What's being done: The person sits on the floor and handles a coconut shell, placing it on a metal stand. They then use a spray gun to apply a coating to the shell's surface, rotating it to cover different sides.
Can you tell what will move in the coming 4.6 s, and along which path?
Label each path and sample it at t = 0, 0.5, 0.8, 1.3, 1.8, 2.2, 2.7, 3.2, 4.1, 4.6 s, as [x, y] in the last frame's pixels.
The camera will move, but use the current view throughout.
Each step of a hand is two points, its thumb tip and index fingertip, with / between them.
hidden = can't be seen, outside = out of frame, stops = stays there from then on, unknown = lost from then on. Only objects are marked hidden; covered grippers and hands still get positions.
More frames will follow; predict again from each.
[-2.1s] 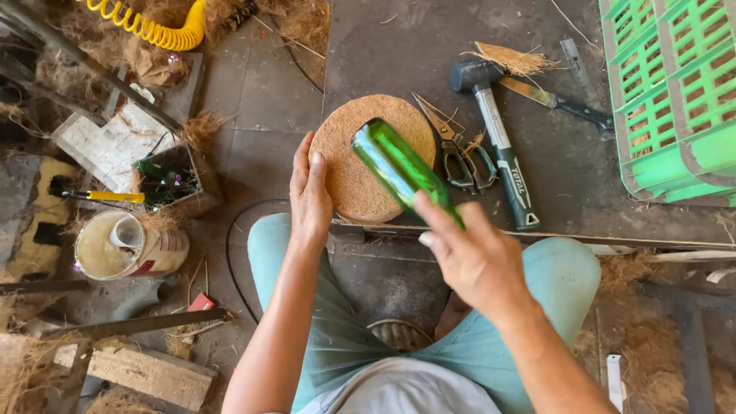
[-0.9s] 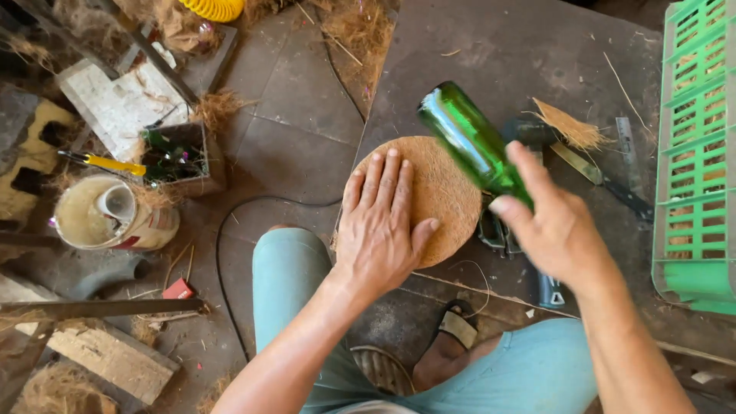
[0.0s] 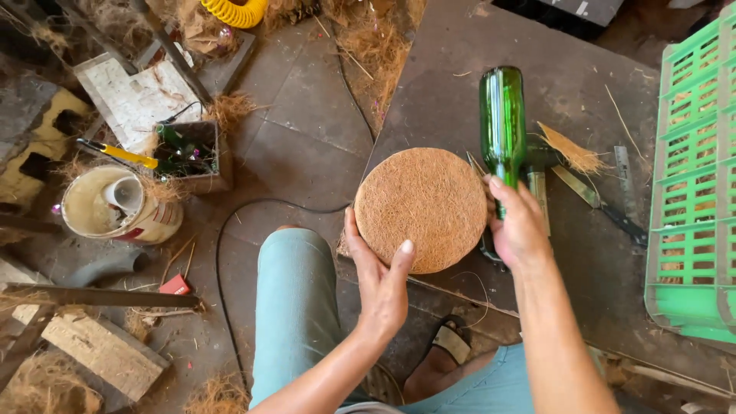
green glass bottle: [503, 132] [551, 202] [515, 205] [515, 227] [538, 204] [510, 196] [499, 173] [470, 166] [508, 166] [501, 157]
left hand: [418, 243]/[353, 206] [403, 149]/[389, 119] [397, 180]/[374, 140] [395, 179]/[380, 138] [396, 178]/[377, 134] [395, 181]/[378, 136] [397, 176]/[377, 135] [392, 176]/[375, 131] [391, 175]/[380, 140] [358, 169]/[363, 139]
right hand: [490, 182]/[486, 175] [524, 265]/[527, 257] [531, 255]/[535, 222] [504, 290]/[551, 252] [541, 257]/[550, 214] [512, 249]/[547, 199] [522, 215]/[530, 164] [503, 232]/[497, 160] [542, 196]/[525, 179] [518, 205]/[535, 145]

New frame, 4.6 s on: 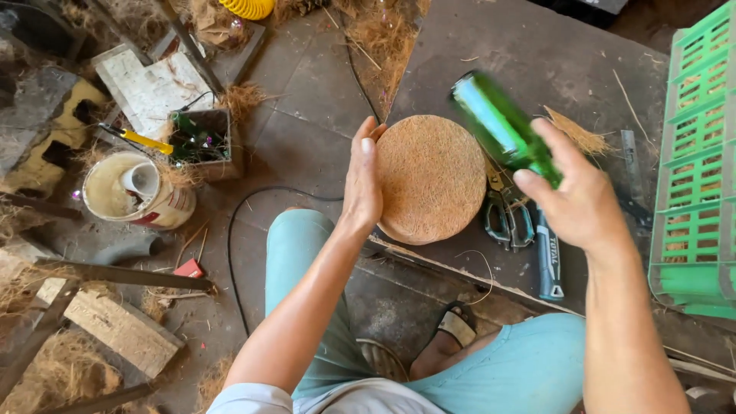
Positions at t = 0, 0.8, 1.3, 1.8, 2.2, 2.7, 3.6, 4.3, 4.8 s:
round brown coconut-fiber pot: [428, 179] [431, 187] [428, 188] [424, 190] [425, 188] [431, 203] [467, 178] [488, 176] [487, 177]
green glass bottle: [504, 130] [641, 237] [605, 231] [602, 236] stops
left hand: [366, 142]/[371, 118] [419, 255]/[415, 200] [408, 246]/[404, 198] [407, 246]/[408, 207] [405, 243]/[368, 161] [410, 187]/[374, 161] [415, 193]/[408, 155] [474, 198]/[449, 157] [478, 209]/[503, 172]
right hand: [520, 178]/[538, 120] [623, 280]/[662, 271] [588, 276]/[639, 260] [575, 267]/[626, 245] [497, 214]/[475, 181] [527, 222]/[505, 187] [516, 204]/[507, 196] [496, 221]/[517, 202] [531, 210]/[518, 208]

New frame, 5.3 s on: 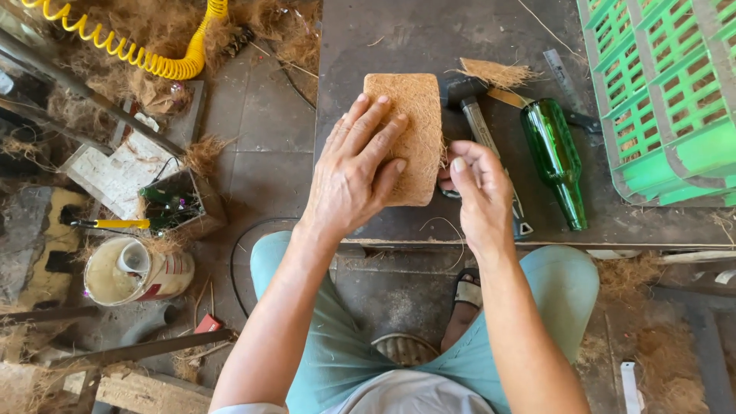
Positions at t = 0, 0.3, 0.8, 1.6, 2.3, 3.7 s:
round brown coconut-fiber pot: [403, 139] [401, 140] [400, 140] [403, 143] [406, 172] [403, 217]
left hand: [403, 160]/[405, 118] [403, 162]/[404, 119] [400, 162]/[403, 117] [405, 187]/[358, 134] [402, 236]/[355, 178] [402, 274]/[359, 211]
right hand: [453, 163]/[452, 149] [439, 156]/[444, 159] [442, 151]/[444, 154] [453, 177]/[432, 141] [443, 220]/[440, 173] [408, 292]/[394, 220]

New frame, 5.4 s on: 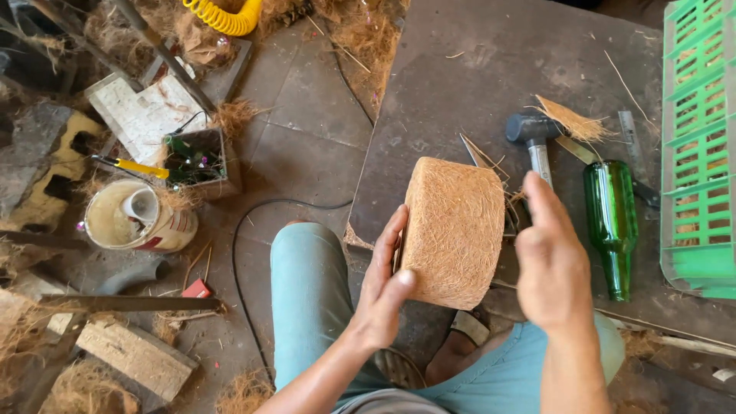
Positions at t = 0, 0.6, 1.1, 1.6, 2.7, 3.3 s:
round brown coconut-fiber pot: [453, 232] [457, 215] [478, 16] outside hidden hidden
left hand: [401, 272]/[401, 215] [405, 206]/[398, 172] [485, 37]/outside unknown
right hand: [532, 242]/[518, 189] [518, 234]/[475, 246] unknown

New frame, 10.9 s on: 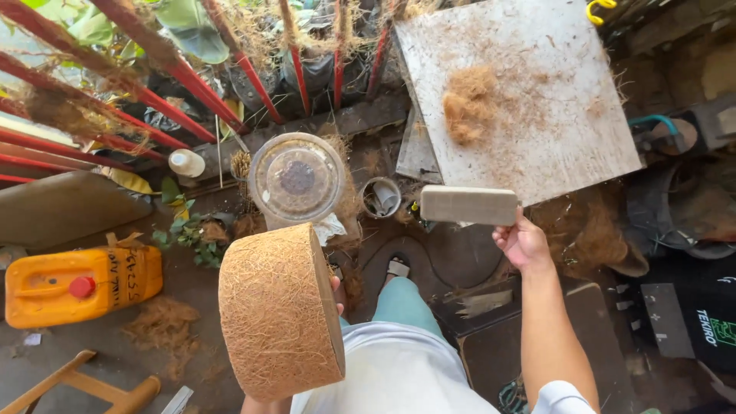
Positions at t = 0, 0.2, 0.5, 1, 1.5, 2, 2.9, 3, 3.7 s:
round brown coconut-fiber pot: hidden [307, 288] [368, 249] [473, 215] [610, 98] [597, 55] [586, 54] [584, 54] [600, 57]
gray rectangular plastic tray: [468, 206] [487, 192] [537, 104] [511, 86] [510, 71] stops
right hand: [516, 202]/[504, 214] [539, 189]/[527, 200] [554, 133]/[555, 135] [563, 102]/[565, 88] [681, 89]/[636, 79] [651, 44]/[626, 37] [630, 51]/[601, 44] [624, 54]/[597, 46] [628, 48]/[595, 48]

